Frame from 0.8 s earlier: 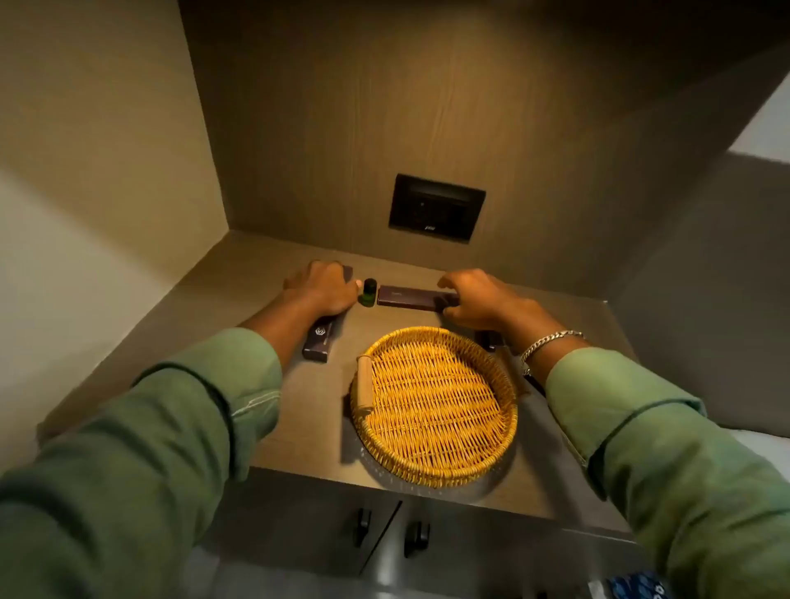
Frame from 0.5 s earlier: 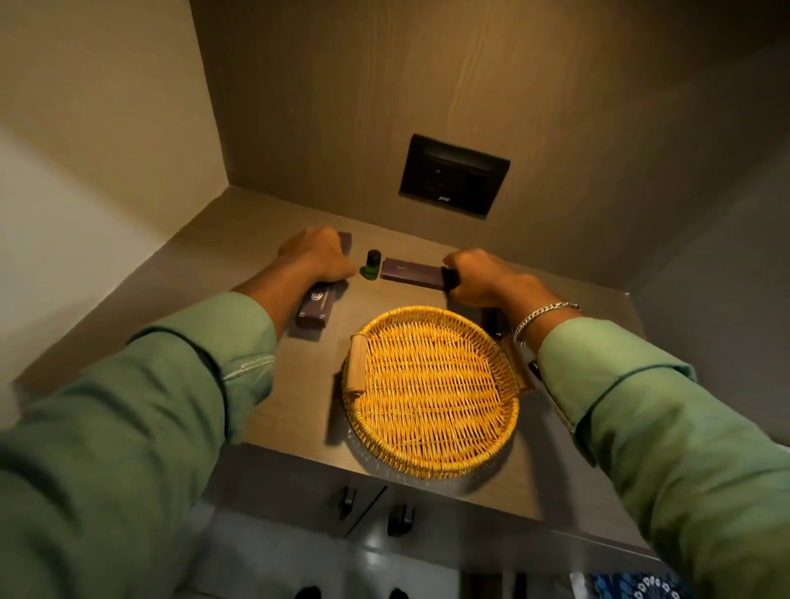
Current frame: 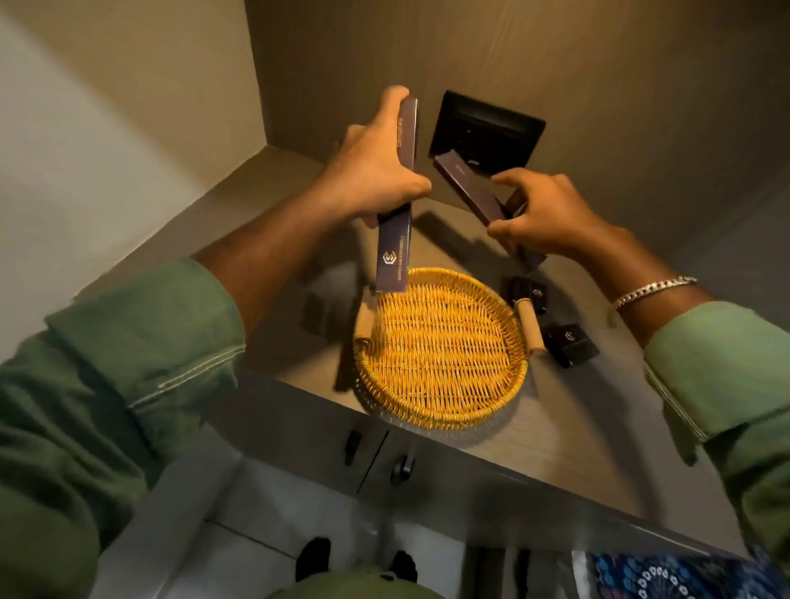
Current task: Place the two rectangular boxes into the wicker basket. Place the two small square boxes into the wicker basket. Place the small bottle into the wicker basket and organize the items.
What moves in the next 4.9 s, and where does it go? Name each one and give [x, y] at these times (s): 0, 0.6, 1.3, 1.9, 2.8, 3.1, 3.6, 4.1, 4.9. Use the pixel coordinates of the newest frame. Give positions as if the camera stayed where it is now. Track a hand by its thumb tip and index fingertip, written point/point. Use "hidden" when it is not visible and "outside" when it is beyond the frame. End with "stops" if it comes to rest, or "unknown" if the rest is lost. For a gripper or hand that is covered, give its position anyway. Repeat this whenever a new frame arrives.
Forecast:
long dark purple rectangular box: [397, 200] [402, 315] stops
long dark purple rectangular box: [486, 207] [474, 320] [481, 320] stops
small dark purple square box: [528, 294] [528, 294] [528, 294] [544, 308] [446, 319] [447, 333] stops
small dark purple square box: [571, 345] [571, 345] [576, 336] [576, 339] [445, 370] [445, 378] [444, 381] stops
small green bottle with black cap: [392, 224] [392, 224] [392, 224] [392, 224] [392, 224] [392, 224] [392, 224] [392, 224] [449, 246]
left hand: [428, 181]/[409, 83] [434, 265]/[400, 219] [520, 271]/[521, 240] [551, 315]/[551, 294] [446, 339]/[440, 313] [446, 353]/[445, 329] [445, 346]/[440, 330] [401, 303]/[400, 287] [369, 342]/[365, 313]
right hand: [488, 229]/[496, 175] [457, 329]/[473, 317] [558, 335]/[570, 313] [562, 346]/[580, 326] [416, 383]/[443, 368] [423, 388]/[448, 384] [433, 397]/[447, 393] [432, 224]/[429, 211] [447, 254]/[435, 245]

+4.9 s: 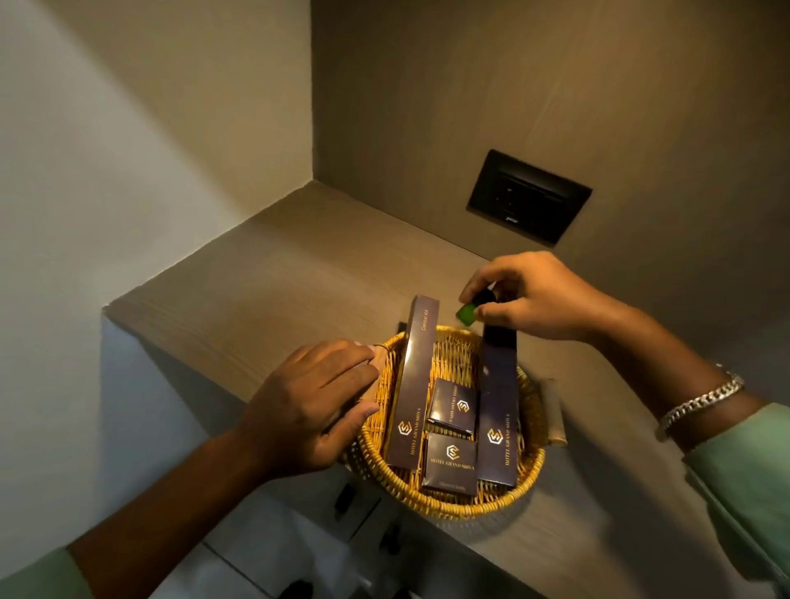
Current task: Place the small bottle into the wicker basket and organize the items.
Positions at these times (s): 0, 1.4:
small green bottle with black cap: [474, 308] [450, 310]
round yellow wicker basket: [447, 422] [434, 348]
left hand: [373, 402]/[375, 367] [374, 304]/[386, 290]
right hand: [470, 316]/[459, 306] [508, 355]/[521, 326]

